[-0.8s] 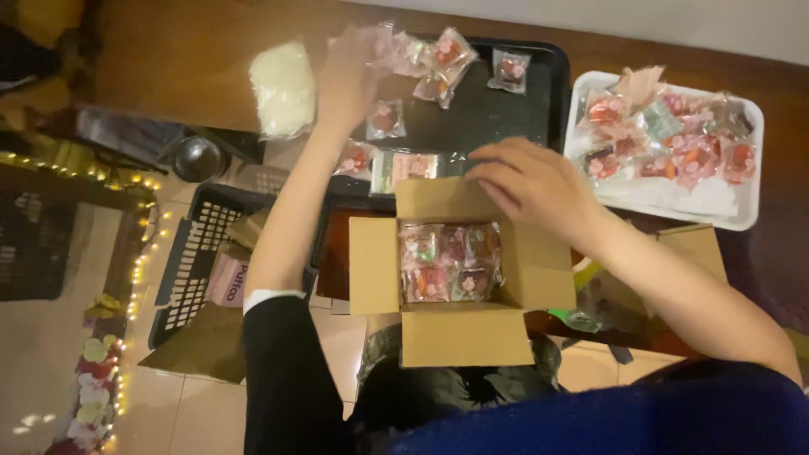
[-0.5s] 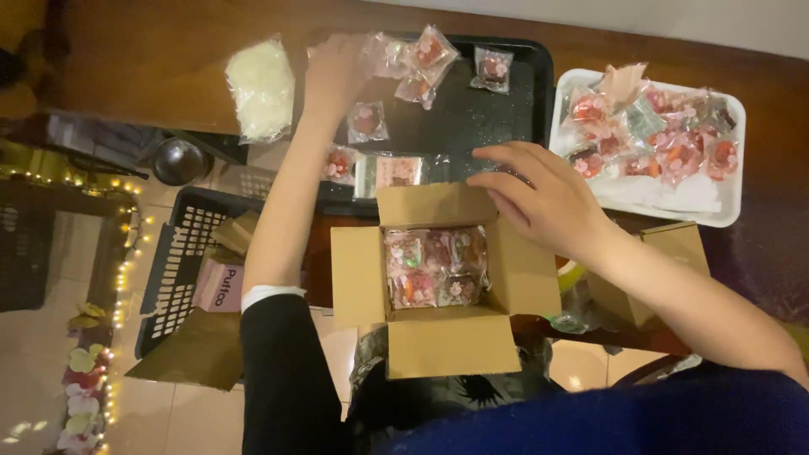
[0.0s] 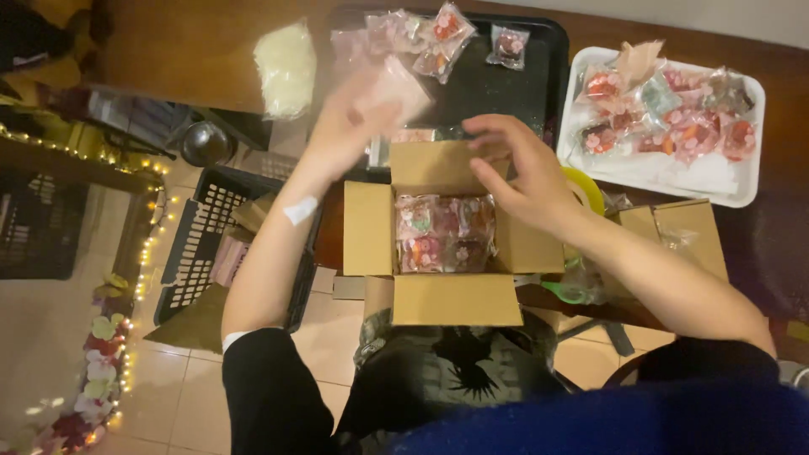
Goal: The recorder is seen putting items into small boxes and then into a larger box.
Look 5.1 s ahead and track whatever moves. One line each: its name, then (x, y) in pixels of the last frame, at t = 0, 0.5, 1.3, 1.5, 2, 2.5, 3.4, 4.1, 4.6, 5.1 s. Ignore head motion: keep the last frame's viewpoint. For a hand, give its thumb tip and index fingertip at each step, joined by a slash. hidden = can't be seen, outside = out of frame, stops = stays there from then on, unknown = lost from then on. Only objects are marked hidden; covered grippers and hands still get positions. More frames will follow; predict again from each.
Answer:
pink wrapped candy packet: (396, 95) (438, 204) (420, 259) (422, 260) (427, 257) (435, 257) stops
pink packet with orange candy: (435, 62) (435, 62) (435, 62) (435, 62) (435, 62) (435, 62) (446, 100) (511, 170) (473, 216) (460, 217)
left hand: (396, 113)/(387, 74) (437, 190)/(444, 181) (420, 314)/(431, 199) (421, 311)/(432, 198) (435, 302)/(436, 193) (426, 223)/(417, 145) (402, 120)/(400, 95) (487, 186)/(479, 141) (442, 218)/(449, 192) (429, 247)/(425, 212)
right hand: (474, 171)/(468, 139) (476, 196)/(472, 180) (456, 270)/(448, 260) (449, 269)/(433, 257) (453, 255)/(456, 238) (495, 113)/(501, 103) (458, 123)/(450, 89) (525, 169)/(517, 149) (494, 220)/(476, 200) (480, 247)/(464, 230)

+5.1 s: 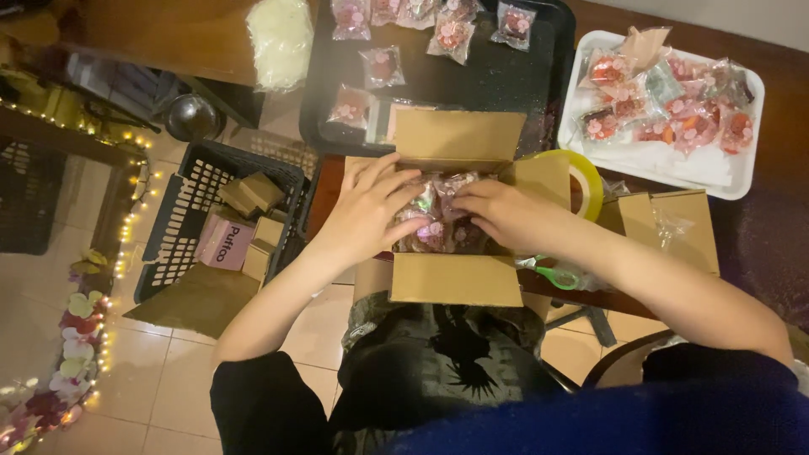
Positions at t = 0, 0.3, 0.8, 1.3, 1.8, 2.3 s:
pink packet with orange candy: (456, 193) (461, 191) (474, 195) stops
gray-green wrapped candy packet: (513, 24) (513, 24) (516, 23) (518, 36) (487, 70) (474, 188)
left hand: (423, 225)/(419, 188) (420, 220)/(421, 184) (424, 63)/(424, 44) (421, 60)/(434, 47) (470, 91)/(471, 45) (464, 208)/(475, 174)
right hand: (473, 226)/(458, 208) (486, 207)/(469, 189) (506, 65)/(513, 18) (534, 35)/(539, 24) (523, 68)/(526, 63) (501, 192)/(497, 172)

